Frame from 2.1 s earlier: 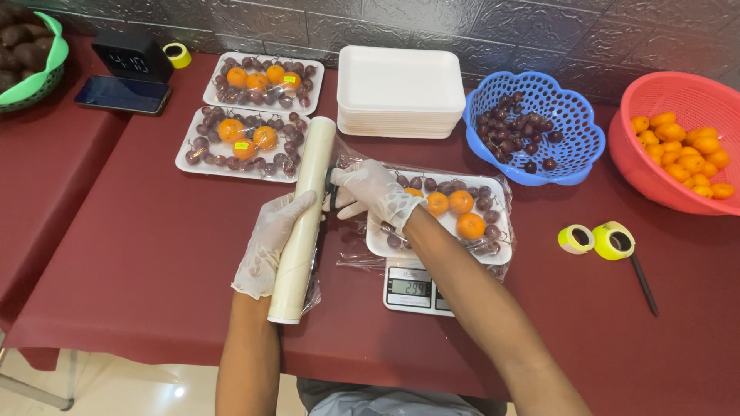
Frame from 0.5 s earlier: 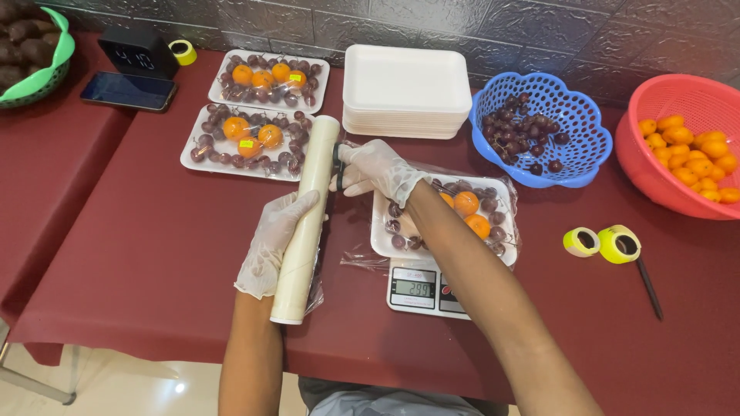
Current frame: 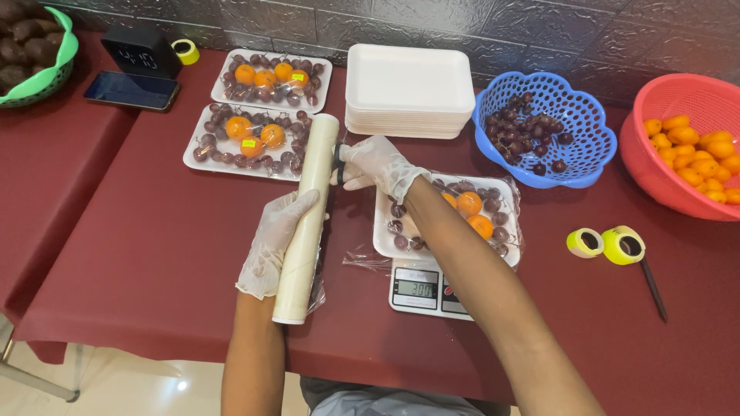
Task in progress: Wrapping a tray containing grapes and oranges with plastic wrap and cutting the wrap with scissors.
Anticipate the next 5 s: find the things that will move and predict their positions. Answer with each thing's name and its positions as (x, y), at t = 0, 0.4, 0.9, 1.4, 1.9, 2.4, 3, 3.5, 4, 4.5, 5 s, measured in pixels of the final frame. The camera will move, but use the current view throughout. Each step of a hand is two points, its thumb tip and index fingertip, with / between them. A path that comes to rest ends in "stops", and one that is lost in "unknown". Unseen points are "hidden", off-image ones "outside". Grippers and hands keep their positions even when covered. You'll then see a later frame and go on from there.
roll of plastic wrap: (308, 218) (306, 218) (307, 216) (328, 219) (325, 232) (324, 229) (331, 226) stops
black-handled scissors: (340, 157) (345, 143) (429, 141) (601, 284) (612, 294) (612, 294) (621, 291) stops
left hand: (328, 198)/(322, 204) (327, 196)/(322, 208) (323, 192)/(317, 206) (343, 198)/(334, 205) (342, 214)/(317, 219) (344, 225)/(312, 211) (417, 180)/(430, 148) (402, 183)/(408, 154) (382, 178)/(386, 155) (384, 177)/(396, 163) (376, 177)/(395, 167)
right hand: (333, 151)/(338, 158) (333, 138)/(338, 146) (421, 164)/(421, 137) (598, 298)/(608, 273) (615, 311)/(621, 295) (615, 312)/(609, 303) (572, 225)/(566, 186) (537, 208)/(536, 174) (552, 213)/(537, 177) (551, 208)/(528, 181) (564, 199)/(530, 177)

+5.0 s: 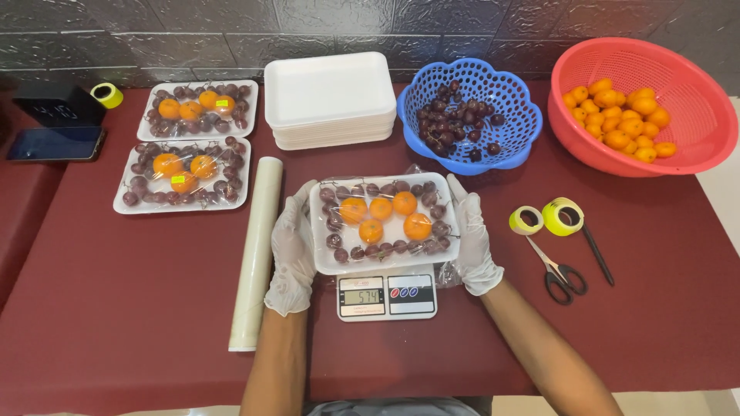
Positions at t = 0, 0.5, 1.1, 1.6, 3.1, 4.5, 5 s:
left hand: (295, 196)/(317, 182) (298, 192)/(313, 165) (307, 196)/(322, 176) (297, 201)/(319, 187) (292, 176)/(322, 185) (280, 211)/(297, 216) (274, 216)/(291, 219)
right hand: (476, 189)/(449, 171) (488, 180)/(459, 163) (467, 190)/(452, 188) (458, 188)/(443, 192) (466, 211)/(453, 225) (485, 226)/(473, 238) (481, 228)/(469, 239)

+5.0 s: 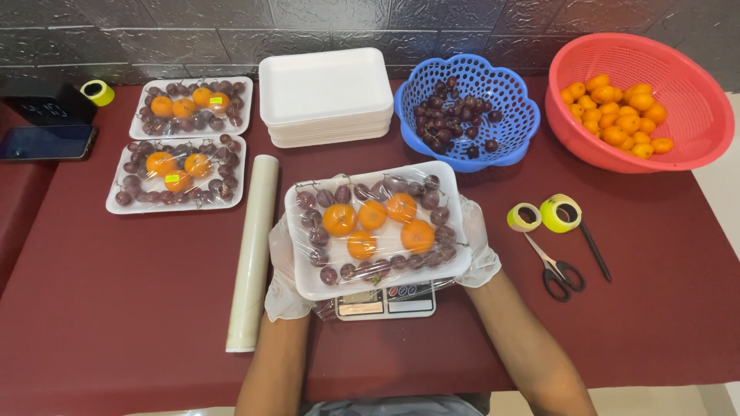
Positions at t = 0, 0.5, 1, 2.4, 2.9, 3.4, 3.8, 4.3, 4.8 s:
white tray of grapes and oranges: (377, 229) (377, 230) (383, 230) (350, 204) (347, 207) (340, 208) (342, 206) stops
left hand: (272, 216)/(290, 219) (275, 225)/(293, 227) (279, 227)/(297, 227) (284, 236)/(304, 234) (284, 241)/(304, 237) (284, 242)/(304, 236) (280, 245)/(300, 239) (282, 249)/(303, 242) (285, 249)/(306, 240)
right hand: (480, 226)/(469, 237) (459, 186)/(445, 199) (449, 172)/(434, 185) (468, 192)/(445, 192) (450, 199)/(457, 205) (459, 201)/(458, 206) (451, 208)/(456, 214) (430, 205)/(439, 199) (423, 200)/(440, 170)

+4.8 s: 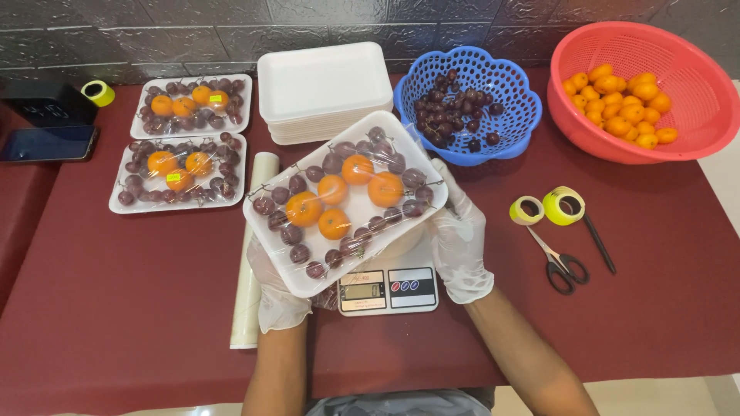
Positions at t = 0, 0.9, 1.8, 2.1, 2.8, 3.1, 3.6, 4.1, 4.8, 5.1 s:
white tray of grapes and oranges: (346, 202) (347, 206) (351, 207) (355, 209) (358, 214) (373, 212) (378, 213) (356, 204) (379, 206) (378, 232)
left hand: (285, 246)/(306, 237) (287, 244)/(308, 232) (291, 243)/(312, 230) (288, 245)/(309, 231) (289, 248)/(310, 232) (290, 250)/(311, 232) (293, 249)/(314, 231) (300, 231)/(326, 207) (286, 231)/(319, 205) (283, 222)/(327, 211)
right hand: (421, 196)/(437, 164) (424, 207)/(429, 201) (426, 205)/(434, 207) (425, 213)/(439, 213) (425, 211)/(442, 201) (426, 197)/(445, 189) (421, 200)/(440, 190) (424, 238)/(412, 214) (432, 228)/(421, 195) (431, 226)/(412, 197)

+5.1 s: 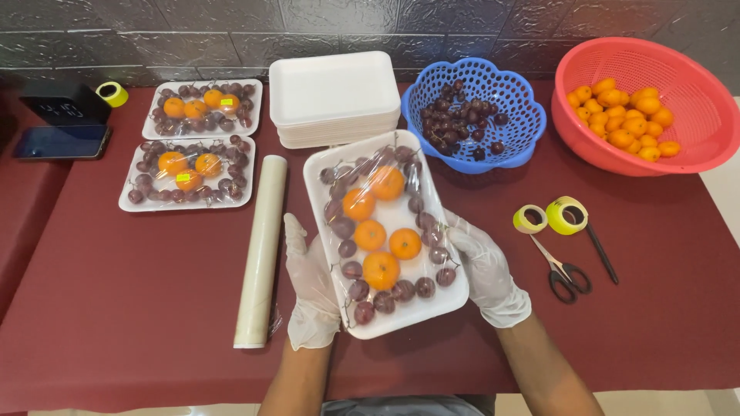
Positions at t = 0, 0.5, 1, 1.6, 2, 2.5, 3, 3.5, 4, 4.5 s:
white tray of grapes and oranges: (385, 231) (372, 238) (358, 232) (344, 227) (341, 226) (340, 224) (339, 224) (336, 225) (338, 224) (346, 229)
left hand: (292, 220)/(335, 210) (294, 224)/(321, 231) (286, 224)/(312, 232) (272, 223)/(299, 232) (267, 224)/(294, 235) (259, 221)/(287, 235) (258, 225)/(283, 233) (259, 225)/(286, 234) (262, 220)/(291, 237) (266, 215)/(296, 241)
right hand: (438, 226)/(419, 198) (452, 208)/(421, 195) (441, 247)/(450, 259) (440, 242)/(422, 233) (435, 254)/(436, 248) (441, 251)/(448, 253) (442, 252)/(446, 255) (428, 250)/(436, 244) (423, 250)/(420, 233) (414, 268)/(426, 262)

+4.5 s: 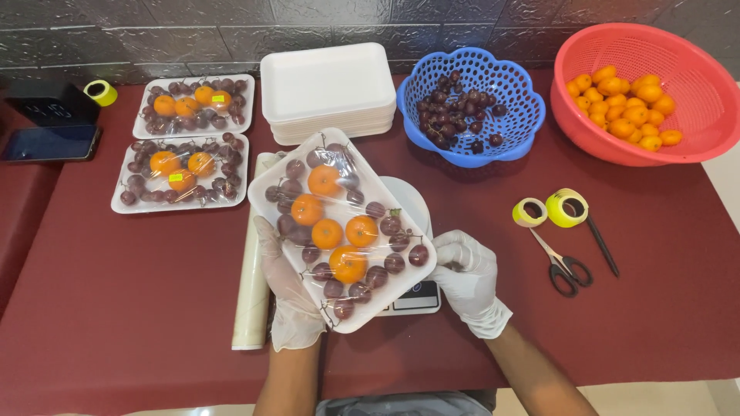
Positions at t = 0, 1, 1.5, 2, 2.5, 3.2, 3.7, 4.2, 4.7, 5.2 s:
white tray of grapes and oranges: (342, 229) (345, 228) (343, 230) (340, 226) (350, 218) (407, 210) (419, 223) (420, 222) (425, 223) (421, 227)
left hand: (259, 217)/(291, 243) (265, 212)/(298, 231) (265, 235)/(292, 239) (279, 252)/(320, 241) (312, 251)/(339, 248) (290, 220)/(329, 196) (335, 216)/(343, 212) (323, 219)/(332, 211) (318, 227)/(332, 221) (341, 230)/(348, 226)
right hand: (413, 266)/(425, 259) (416, 251)/(431, 260) (415, 260)/(424, 268) (429, 260)/(418, 236) (440, 242)/(423, 215) (497, 218)/(480, 212) (504, 224)/(491, 220) (504, 228)/(493, 222) (510, 223)/(500, 219) (508, 224)/(497, 217)

